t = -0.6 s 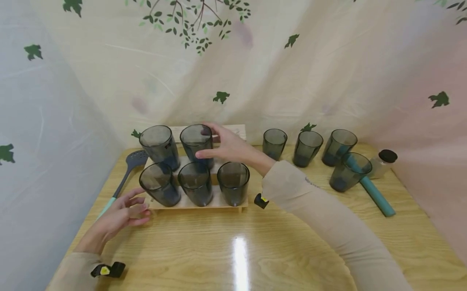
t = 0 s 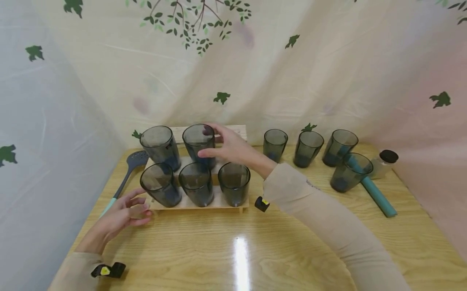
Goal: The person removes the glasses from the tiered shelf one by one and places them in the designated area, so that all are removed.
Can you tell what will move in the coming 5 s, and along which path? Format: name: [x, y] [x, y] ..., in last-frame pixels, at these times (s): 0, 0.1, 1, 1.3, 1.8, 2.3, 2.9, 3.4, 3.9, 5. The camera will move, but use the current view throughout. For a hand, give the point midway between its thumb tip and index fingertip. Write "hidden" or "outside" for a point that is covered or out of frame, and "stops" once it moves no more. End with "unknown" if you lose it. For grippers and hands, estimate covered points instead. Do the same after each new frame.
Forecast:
smoky grey drinking glass: [200, 145] [202, 144] [270, 139] [293, 146] [311, 165] [312, 169] stops
right hand: [202, 137] [204, 136] [274, 129] [299, 139] [319, 159] [320, 163] [321, 165] [323, 164] [318, 153] [202, 118]

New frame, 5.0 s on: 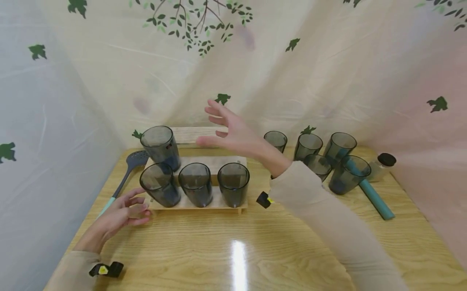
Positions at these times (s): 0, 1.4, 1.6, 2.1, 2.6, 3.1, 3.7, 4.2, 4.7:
smoky grey drinking glass: [161, 147] [160, 146] [161, 146] [160, 147] [161, 145] [181, 128] [251, 130] [277, 151] [274, 167]
right hand: [203, 118] [164, 140] [164, 140] [164, 140] [164, 137] [186, 121] [253, 126] [278, 147] [279, 163]

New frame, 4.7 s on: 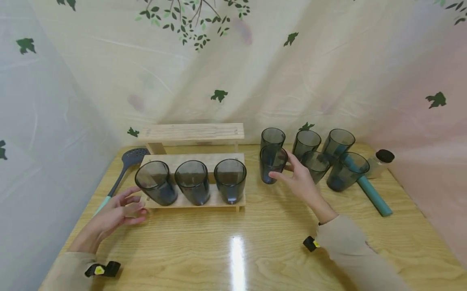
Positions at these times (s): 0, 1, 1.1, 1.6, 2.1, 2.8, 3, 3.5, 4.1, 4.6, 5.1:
smoky grey drinking glass: [230, 180] [230, 180] [230, 180] [230, 180] [230, 180] [230, 180] [230, 180] [230, 184] [232, 184] [257, 179] [290, 184]
right hand: [277, 161] [278, 166] [277, 166] [277, 166] [281, 156] [242, 171] [238, 173] [234, 177] [236, 177] [261, 173] [294, 175]

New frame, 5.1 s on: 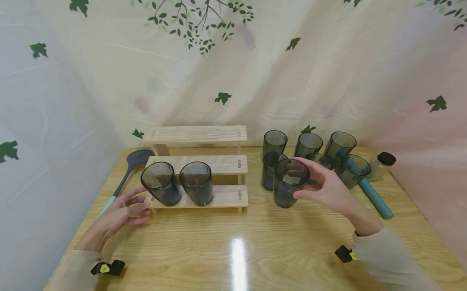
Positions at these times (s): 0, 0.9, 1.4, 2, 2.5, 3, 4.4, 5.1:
smoky grey drinking glass: [290, 183] [350, 200] [360, 203] [362, 201] stops
right hand: [295, 176] [356, 194] [367, 198] [370, 197] [387, 176] [389, 150] [216, 174] [199, 180]

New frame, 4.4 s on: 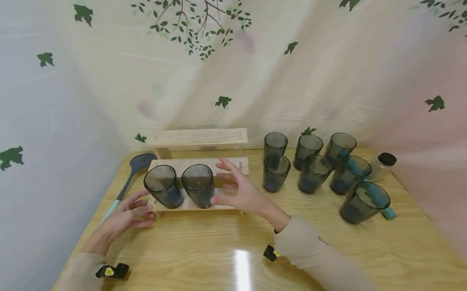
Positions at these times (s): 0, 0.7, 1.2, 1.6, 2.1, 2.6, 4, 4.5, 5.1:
smoky grey drinking glass: [198, 185] [197, 186] [196, 187] [207, 185] [254, 174] [295, 182] [319, 199] stops
right hand: [217, 176] [201, 182] [198, 184] [209, 182] [255, 174] [298, 180] [322, 196] [324, 191] [268, 184]

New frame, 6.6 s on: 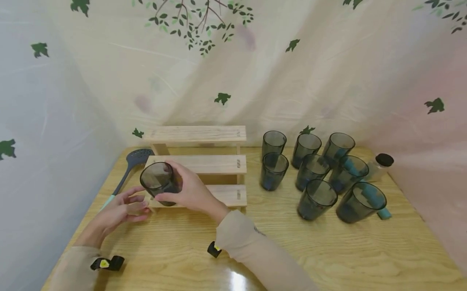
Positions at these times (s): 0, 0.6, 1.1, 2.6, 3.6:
smoky grey drinking glass: [161, 183] [160, 183] [162, 183] [274, 190] [275, 197]
right hand: [160, 178] [160, 179] [162, 179] [276, 187] [277, 193]

